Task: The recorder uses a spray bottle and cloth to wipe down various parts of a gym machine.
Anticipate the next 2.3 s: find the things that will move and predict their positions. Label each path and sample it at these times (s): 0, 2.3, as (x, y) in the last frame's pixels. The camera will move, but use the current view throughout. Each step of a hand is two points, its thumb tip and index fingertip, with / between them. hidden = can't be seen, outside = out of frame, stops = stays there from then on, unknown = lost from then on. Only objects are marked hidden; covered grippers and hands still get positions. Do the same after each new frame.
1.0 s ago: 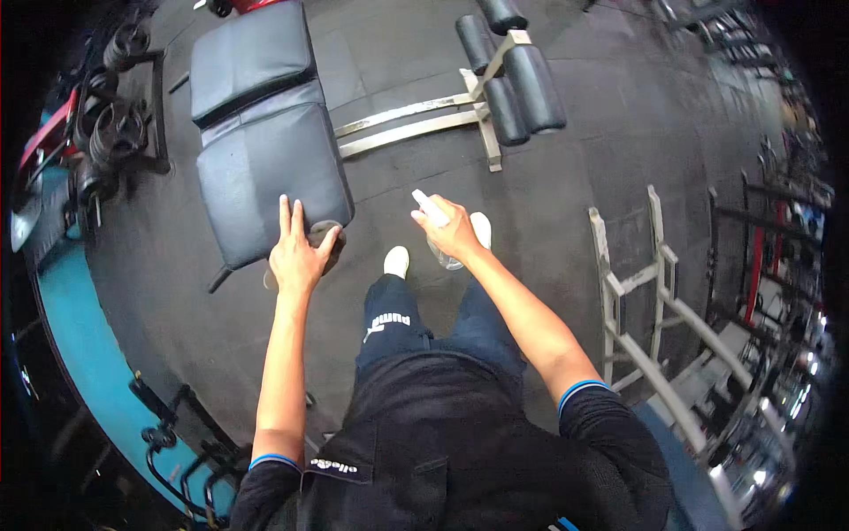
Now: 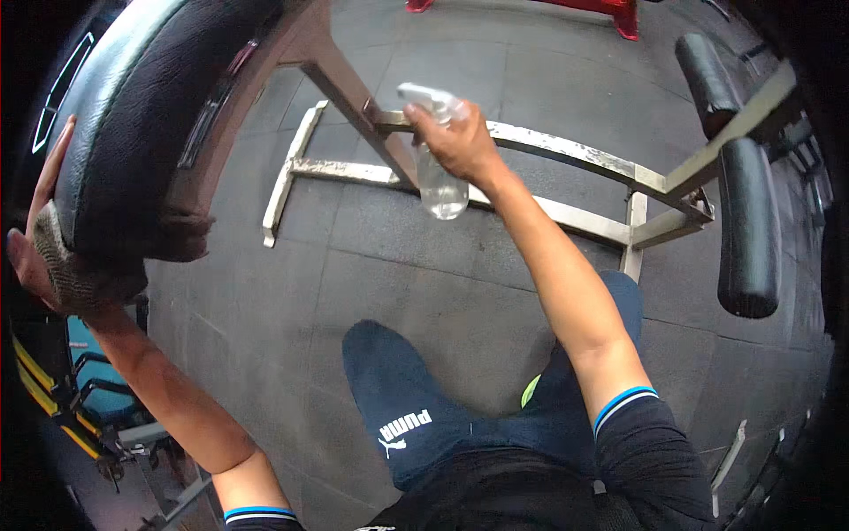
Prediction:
clear spray bottle: (439, 157) (650, 284)
olive-brown cloth: (113, 263) (205, 283)
left hand: (103, 186)/(66, 120) (209, 339)/(184, 311)
right hand: (406, 113)/(407, 116) (639, 267)/(648, 259)

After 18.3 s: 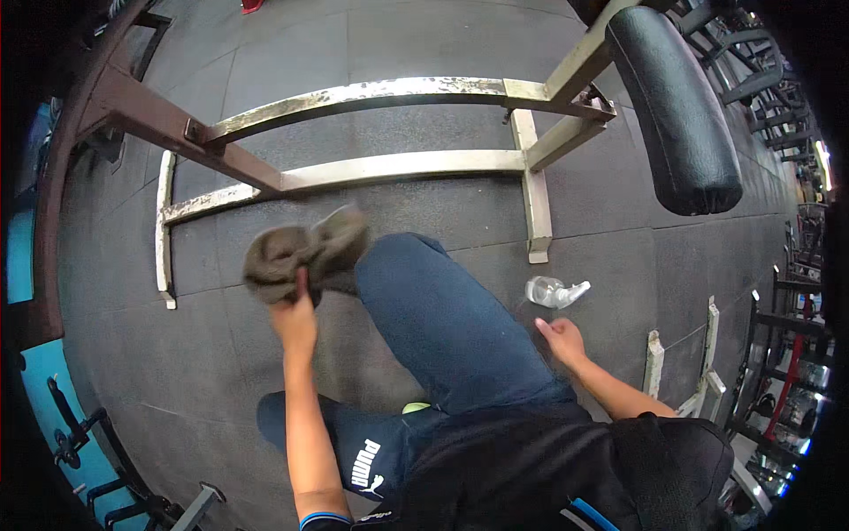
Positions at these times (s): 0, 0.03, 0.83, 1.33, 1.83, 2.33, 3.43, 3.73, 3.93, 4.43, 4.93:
clear spray bottle: (553, 293) (553, 293) (494, 239) (489, 238) (496, 239) (567, 257) (591, 259) stops
olive-brown cloth: (302, 258) (297, 265) (283, 327) (286, 330) (290, 329) (311, 306) (543, 208) (543, 158) (500, 163) (368, 159) (503, 156)
left hand: (315, 267)/(304, 261) (303, 275)/(294, 270) (270, 339)/(264, 334) (271, 343)/(268, 338) (276, 342)/(272, 334) (303, 333)/(300, 317) (492, 263)/(508, 226) (505, 274)/(500, 240) (511, 272)/(504, 242) (521, 277)/(530, 249) (514, 261)/(515, 235)
right hand: (528, 313)/(542, 307) (536, 320)/(553, 315) (486, 213)/(492, 214) (476, 202)/(484, 210) (485, 205)/(492, 211) (575, 245)/(589, 242) (532, 186)/(534, 168) (512, 149)/(525, 134) (491, 165)/(508, 145) (361, 185)/(355, 177) (509, 167)/(501, 150)

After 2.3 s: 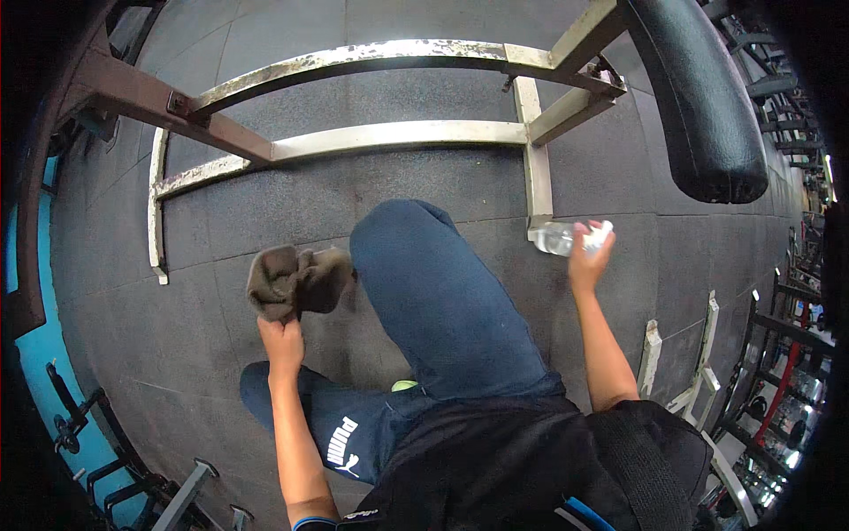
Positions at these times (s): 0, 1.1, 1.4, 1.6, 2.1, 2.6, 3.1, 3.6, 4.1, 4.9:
clear spray bottle: (568, 238) (593, 242) stops
olive-brown cloth: (297, 280) (544, 184) (547, 133) (502, 135) (362, 128) (505, 128) (309, 139) (452, 130) (319, 141) (214, 161)
left hand: (288, 308)/(285, 291) (486, 240)/(504, 201) (499, 252)/(495, 216) (506, 251)/(500, 217) (517, 257)/(527, 227) (510, 239)/(511, 211) (442, 213)/(442, 194) (482, 201)/(478, 181) (470, 204)/(466, 190) (397, 201)/(394, 192)
right hand: (576, 225)/(592, 223) (534, 160)/(537, 142) (515, 121)/(529, 107) (492, 138)/(511, 118) (354, 154)/(349, 146) (510, 140)/(503, 122) (294, 160)/(286, 158) (455, 140)/(444, 130) (302, 151)/(296, 147) (216, 134)/(216, 117)

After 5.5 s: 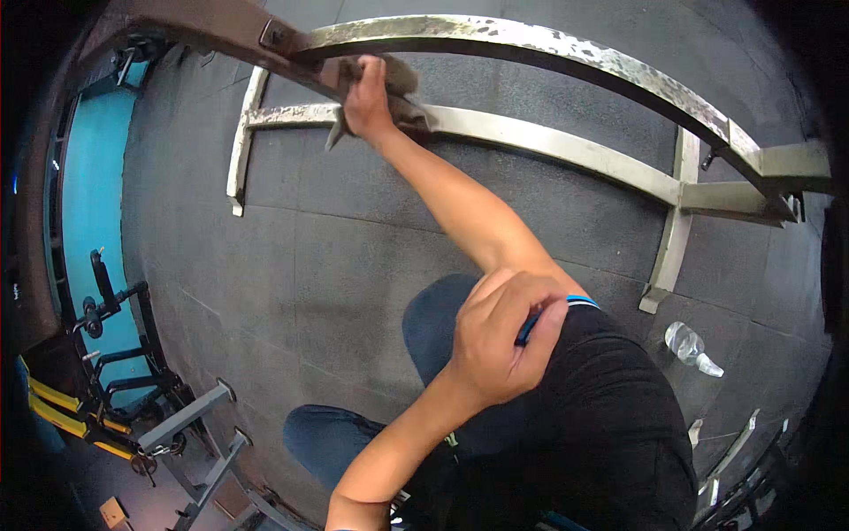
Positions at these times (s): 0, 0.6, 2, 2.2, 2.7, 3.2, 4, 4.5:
clear spray bottle: (690, 348) hidden (690, 345) (692, 342) (695, 329) (683, 335) (712, 333) (726, 333)
olive-brown cloth: (378, 96) (565, 141) (666, 99) (616, 115) (576, 87) (620, 102) (673, 300) (692, 442)
left hand: (571, 305)/(570, 296) (450, 376)/(448, 375) (682, 78)/(644, 32) (630, 67)/(603, 29) (589, 30)/(573, 7) (642, 57)/(623, 19) (666, 312)/(689, 250) (671, 456)/(703, 413)
right hand: (370, 77)/(373, 59) (597, 151)/(591, 136) (683, 335)/(711, 348) (690, 332)/(711, 336) (695, 310)/(695, 301) (682, 316)/(680, 308) (710, 327)/(719, 316) (723, 354)/(737, 352)

